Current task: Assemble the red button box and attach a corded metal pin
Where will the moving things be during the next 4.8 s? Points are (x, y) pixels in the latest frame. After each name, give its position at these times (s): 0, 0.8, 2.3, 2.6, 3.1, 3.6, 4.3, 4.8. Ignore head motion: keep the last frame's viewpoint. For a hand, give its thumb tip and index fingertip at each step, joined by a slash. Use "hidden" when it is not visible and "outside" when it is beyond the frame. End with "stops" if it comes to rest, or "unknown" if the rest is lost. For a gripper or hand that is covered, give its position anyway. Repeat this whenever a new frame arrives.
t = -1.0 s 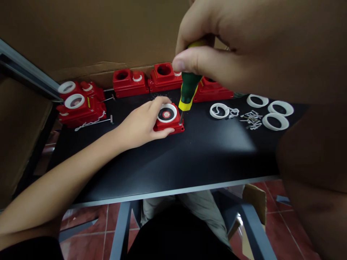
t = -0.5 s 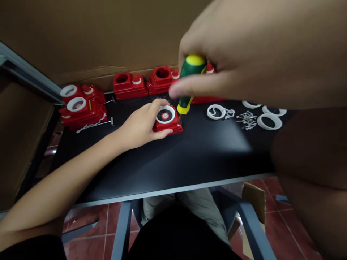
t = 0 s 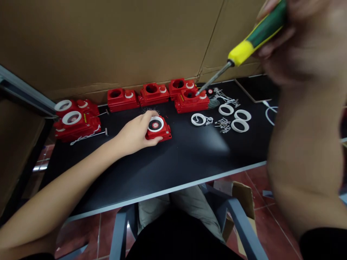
green and yellow screwdriver: (244, 49) (222, 102) (225, 102) (228, 97) (222, 93) (197, 95) (200, 105) (189, 110)
small silver screw: hidden hidden (215, 126) (215, 126) (207, 122) (182, 126) (189, 132) (189, 132)
left hand: (160, 138)/(158, 117) (161, 138)/(159, 117) (161, 138)/(160, 117) (161, 138)/(159, 117) (160, 137)/(158, 117) (160, 145)/(162, 125) stops
right hand: outside/(260, 28) (208, 90)/(217, 97) (213, 86)/(222, 93) (220, 70)/(227, 86) (216, 56)/(218, 77) (191, 58)/(194, 80) (188, 73)/(193, 94) (176, 88)/(186, 101)

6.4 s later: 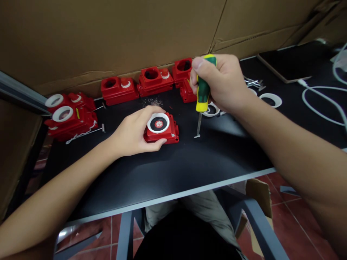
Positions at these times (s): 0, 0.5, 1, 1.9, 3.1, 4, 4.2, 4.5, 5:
green and yellow screwdriver: (203, 98) (205, 81) (202, 78) (208, 80) (203, 84) (204, 82) (203, 84) stops
red button box with white ring and black center: (162, 129) (162, 129) (161, 129) (158, 133) (158, 134) (165, 142) stops
small silver screw: (197, 136) (182, 120) (174, 118) (191, 124) (181, 125) (177, 125) stops
left hand: (165, 140)/(164, 116) (164, 140)/(164, 116) (164, 140)/(163, 117) (162, 145)/(161, 126) (162, 148)/(161, 127) (169, 156)/(170, 136) stops
right hand: (186, 57)/(194, 84) (211, 27)/(205, 63) (219, 21)/(206, 61) (204, 36)/(210, 66) (213, 15)/(202, 69) outside/(209, 64) outside/(207, 66) (225, 4)/(205, 68) (223, 6)/(204, 67)

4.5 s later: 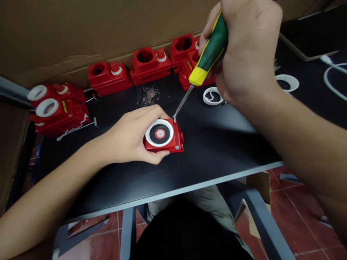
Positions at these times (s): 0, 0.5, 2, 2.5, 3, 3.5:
green and yellow screwdriver: (204, 64) (204, 64) (207, 69) (205, 66) (206, 67) (174, 69)

